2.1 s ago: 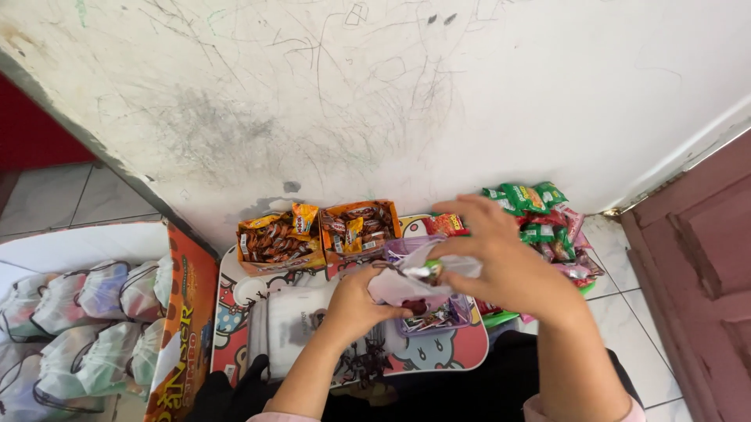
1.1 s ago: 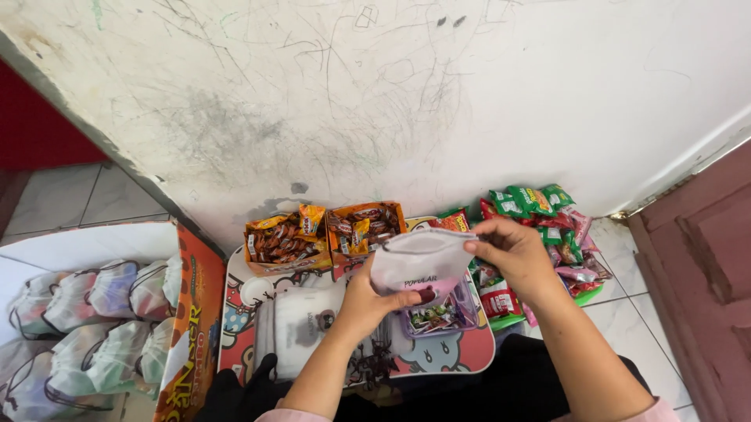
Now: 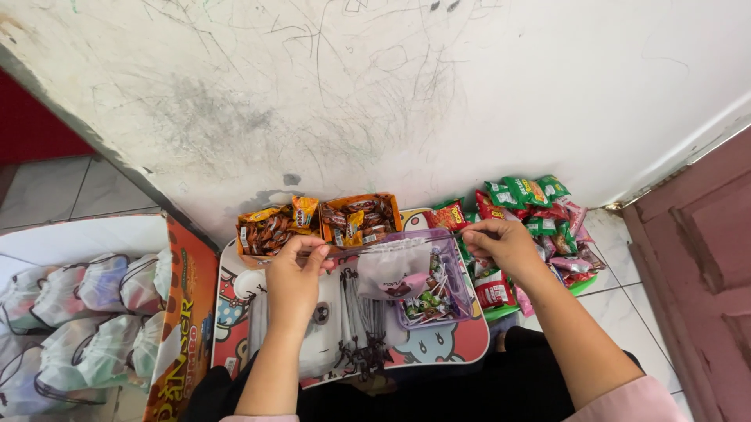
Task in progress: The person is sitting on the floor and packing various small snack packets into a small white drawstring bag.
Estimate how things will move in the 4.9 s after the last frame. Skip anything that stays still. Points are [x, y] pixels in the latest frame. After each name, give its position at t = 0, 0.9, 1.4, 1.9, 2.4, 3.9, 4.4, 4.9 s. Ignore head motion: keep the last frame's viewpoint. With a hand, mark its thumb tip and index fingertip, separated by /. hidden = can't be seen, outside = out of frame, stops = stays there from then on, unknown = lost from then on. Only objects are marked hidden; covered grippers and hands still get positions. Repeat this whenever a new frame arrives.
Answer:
white drawstring bag with bear print, filled: [394, 270] [392, 270] [393, 276] [415, 277] [412, 278] [403, 277] [402, 283] [403, 293]
left hand: [324, 246]/[325, 245] [304, 256]/[305, 257] [321, 249]/[319, 246] [423, 328]/[394, 247] [427, 297]/[395, 270] [372, 273]/[364, 274] [368, 267]/[370, 265] [392, 276]/[391, 275]
right hand: [465, 236]/[465, 231] [481, 219]/[478, 218] [412, 266]/[413, 248] [427, 255]/[429, 241] [446, 240]/[432, 213] [438, 265]/[446, 268] [440, 264]/[435, 250] [419, 282]/[421, 266]

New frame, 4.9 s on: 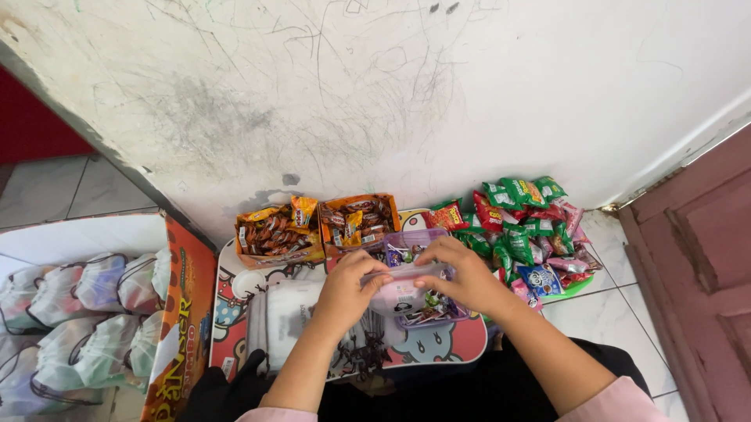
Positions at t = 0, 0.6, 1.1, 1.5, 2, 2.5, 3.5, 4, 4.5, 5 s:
white drawstring bag with bear print, filled: [401, 293] [403, 300] [399, 292] [408, 285] [380, 270] [367, 254] [279, 242] outside outside [84, 417]
left hand: [390, 276]/[389, 275] [396, 282]/[389, 286] [387, 275]/[376, 282] [381, 264]/[372, 272] [368, 256]/[376, 245] [370, 259]/[344, 225] [300, 237]/[259, 214] outside outside [110, 415]/outside
right hand: [417, 282]/[419, 266] [409, 285]/[416, 281] [425, 278]/[429, 274] [424, 265]/[428, 265] [407, 306]/[393, 303] [408, 296]/[417, 262] [432, 317]/[421, 294] [430, 304]/[417, 275] [422, 308]/[407, 277] [425, 308]/[408, 279]

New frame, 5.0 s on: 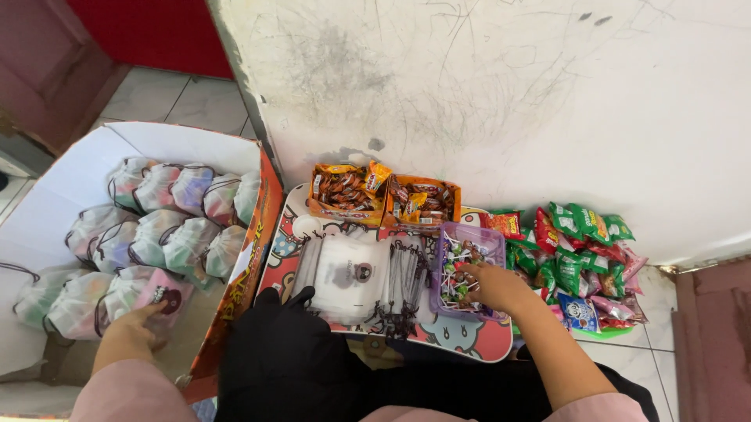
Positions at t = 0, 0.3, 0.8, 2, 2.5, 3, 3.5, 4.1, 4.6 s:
white drawstring bag with bear print, filled: [149, 295] [148, 299] [156, 297] [191, 280] stops
red Garuda Rosta snack packet: hidden hidden hidden [530, 303] [488, 258] [473, 248] [479, 247] [463, 243] [470, 241]
left hand: [167, 301]/[159, 314] [171, 324]/[171, 304] [148, 330]/[146, 291] [427, 254]/[420, 221] [481, 293]/[476, 241] [474, 268]/[459, 246] [461, 243]/[456, 233] [428, 262]/[423, 241] [417, 263]/[410, 240]
right hand: [467, 300]/[457, 269] [464, 300]/[457, 271] [464, 299]/[456, 271] [535, 297]/[553, 283] [497, 252]/[503, 234] [470, 257]/[472, 237] [485, 268]/[485, 241] [466, 247]/[463, 229] [558, 264]/[574, 259]

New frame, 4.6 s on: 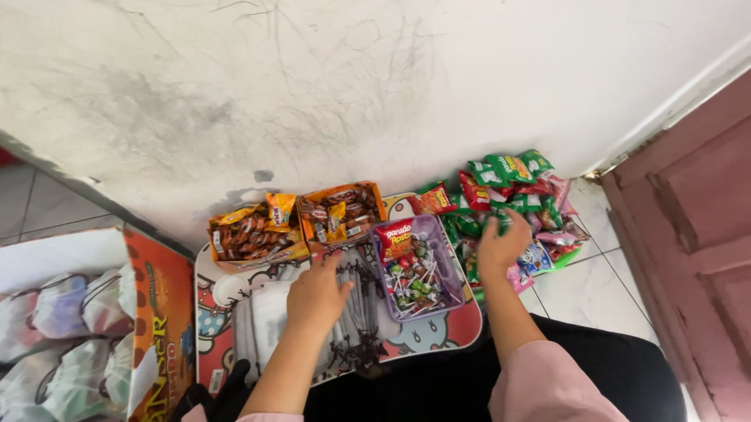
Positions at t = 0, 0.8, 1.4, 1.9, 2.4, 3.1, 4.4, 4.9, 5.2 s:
pink Hello Panda snack packet: [519, 278] [509, 272] [518, 247] [417, 285] [414, 284] [410, 260] hidden [418, 253] [418, 253]
small yellow snack packet: [336, 220] [336, 220] [336, 220] [336, 220] [336, 220] [336, 220] [341, 214] [370, 244] [408, 277]
left hand: [351, 287]/[337, 264] [349, 296]/[334, 273] [368, 290]/[354, 265] [380, 263]/[386, 272] [372, 268]/[377, 273] [312, 249]/[304, 239] [285, 247]/[284, 235] [355, 250]/[353, 248] [393, 282]/[388, 275]
right hand: [493, 222]/[505, 212] [512, 282]/[512, 285] [531, 240]/[535, 241] [441, 266]/[438, 270] [435, 257]/[436, 273] [418, 250]/[419, 248] [337, 210]/[341, 209] [405, 236]/[389, 235] [417, 268]/[417, 253]

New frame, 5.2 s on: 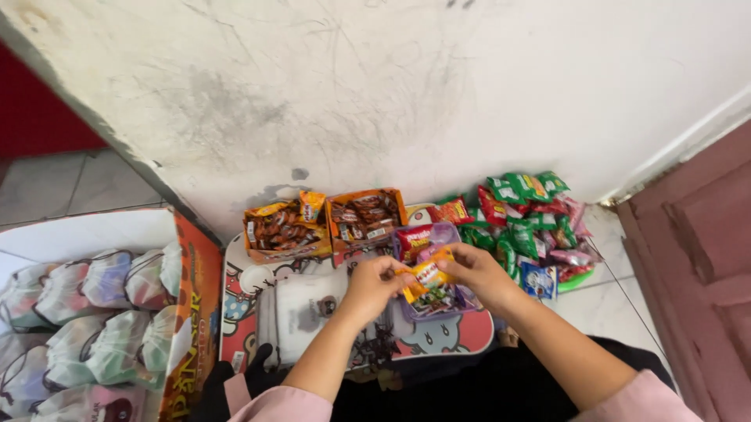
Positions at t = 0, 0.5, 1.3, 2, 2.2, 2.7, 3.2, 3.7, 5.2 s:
frosted drawstring bag with bear print: [306, 313] [306, 313] [307, 314] [381, 257] [386, 253] [379, 268] [382, 265] [389, 257] [364, 251]
small yellow snack packet: [427, 275] [450, 271] [437, 285] stops
left hand: [413, 278]/[408, 272] [399, 274]/[389, 263] [355, 304]/[335, 292] [373, 265]/[372, 247] [358, 255]/[354, 241] [406, 273]/[404, 260] [413, 281]/[404, 261] [387, 273]/[391, 261] [382, 260]/[377, 239]
right hand: [437, 266]/[437, 253] [447, 283]/[448, 265] [430, 282]/[438, 271] [420, 251]/[414, 243] [420, 256]/[414, 242] [404, 263]/[398, 258] [405, 267]/[396, 254] [425, 258]/[413, 243] [435, 240]/[434, 230]

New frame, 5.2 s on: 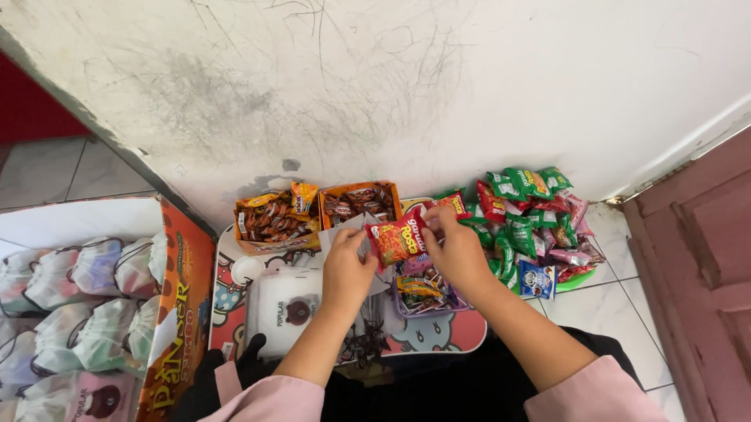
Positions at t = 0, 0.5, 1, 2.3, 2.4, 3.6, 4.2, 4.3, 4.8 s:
frosted drawstring bag with bear print: [350, 244] [351, 241] [376, 238] [401, 236] [397, 232] [359, 215] [387, 228] [383, 224] [401, 233]
red Garuda Rosta snack packet: [399, 238] [394, 241] [368, 232] [382, 217] [375, 213] [334, 201] [365, 212] [362, 209] [373, 216]
pink Hello Panda snack packet: [417, 265] hidden hidden hidden hidden [447, 206] [422, 228] stops
left hand: [369, 254]/[364, 232] [379, 258]/[381, 230] [417, 277]/[430, 250] [381, 226]/[353, 205] [385, 235]/[349, 202] [347, 226]/[311, 199] [368, 245]/[338, 218] [374, 236]/[343, 207] [386, 246]/[366, 215]
right hand: [424, 234]/[424, 224] [414, 245]/[403, 246] [410, 248]/[406, 247] [422, 226]/[419, 217] [422, 222]/[419, 212] [457, 204]/[454, 199] [435, 228]/[440, 202] [437, 228]/[438, 202] [426, 243]/[427, 217]

